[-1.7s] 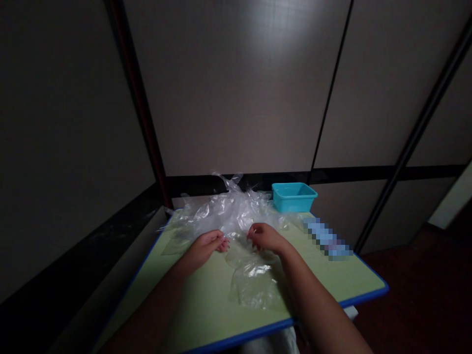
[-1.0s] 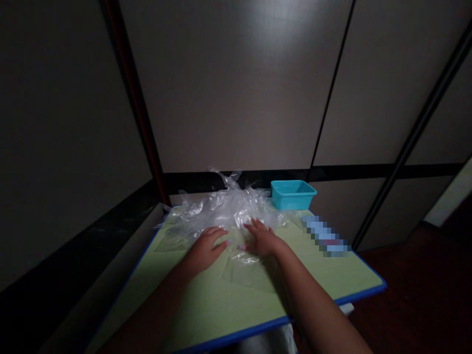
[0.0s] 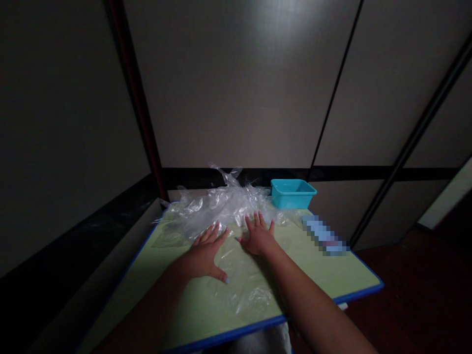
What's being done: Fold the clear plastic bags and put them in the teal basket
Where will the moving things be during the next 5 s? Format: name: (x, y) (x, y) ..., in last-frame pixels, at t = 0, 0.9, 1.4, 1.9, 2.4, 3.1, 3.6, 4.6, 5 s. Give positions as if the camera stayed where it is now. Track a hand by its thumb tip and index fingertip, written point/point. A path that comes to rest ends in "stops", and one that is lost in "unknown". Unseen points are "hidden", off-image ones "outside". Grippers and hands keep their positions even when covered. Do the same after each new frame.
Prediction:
clear plastic bag: (243, 275) (241, 282) (238, 279) (238, 284) (240, 288) (240, 279) (241, 285) (250, 272) (254, 272)
left hand: (223, 285)/(226, 231) (221, 278)/(217, 230) (218, 277)/(214, 231) (240, 269)/(244, 234) (247, 263)/(245, 230) (247, 260)/(239, 233) (251, 283)/(244, 239) (249, 296)/(244, 241) (248, 295)/(244, 241)
right hand: (236, 241)/(245, 217) (232, 280)/(219, 258) (233, 247)/(236, 228) (228, 287)/(219, 244) (233, 294)/(222, 238) (245, 274)/(239, 227) (246, 271)/(241, 242) (265, 246)/(264, 228) (288, 263)/(289, 240)

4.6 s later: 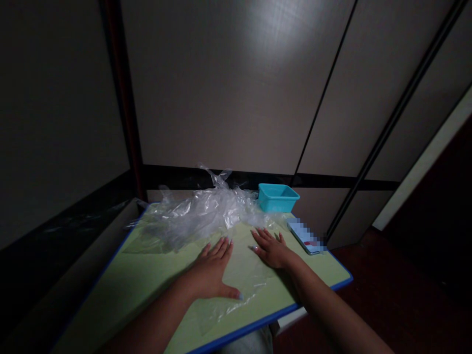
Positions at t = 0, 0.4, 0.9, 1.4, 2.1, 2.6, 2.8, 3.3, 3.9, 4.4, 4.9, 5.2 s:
right hand: (254, 249)/(253, 232) (276, 265)/(277, 243) (287, 262)/(289, 242) (277, 293)/(272, 275) (260, 287)/(261, 278) (274, 289)/(276, 295) (283, 289)/(285, 294) (256, 295)/(254, 261) (226, 294)/(229, 260) unknown

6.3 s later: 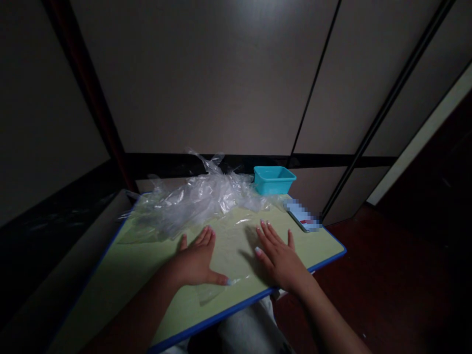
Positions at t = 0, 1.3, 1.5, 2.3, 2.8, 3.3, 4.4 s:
clear plastic bag: (237, 256) (240, 257) (240, 257) (242, 252) (238, 258) (246, 263) (246, 261)
left hand: (228, 281)/(216, 231) (234, 243)/(226, 241) (234, 270)/(218, 265) (230, 248)/(221, 248) (220, 249)/(215, 225) (224, 260)/(222, 226) (224, 254)/(220, 227)
right hand: (256, 252)/(255, 229) (245, 231)/(234, 222) (230, 237)/(217, 232) (240, 225)/(232, 204) (251, 257)/(232, 224) (240, 228)/(235, 217) (233, 227)/(236, 219)

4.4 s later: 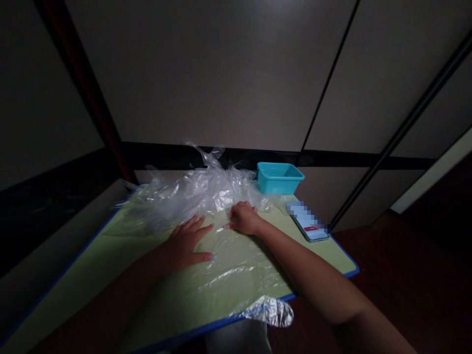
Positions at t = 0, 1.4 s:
left hand: (212, 258)/(212, 226) (210, 244)/(213, 228)
right hand: (227, 227)/(231, 219) (240, 211)/(243, 210)

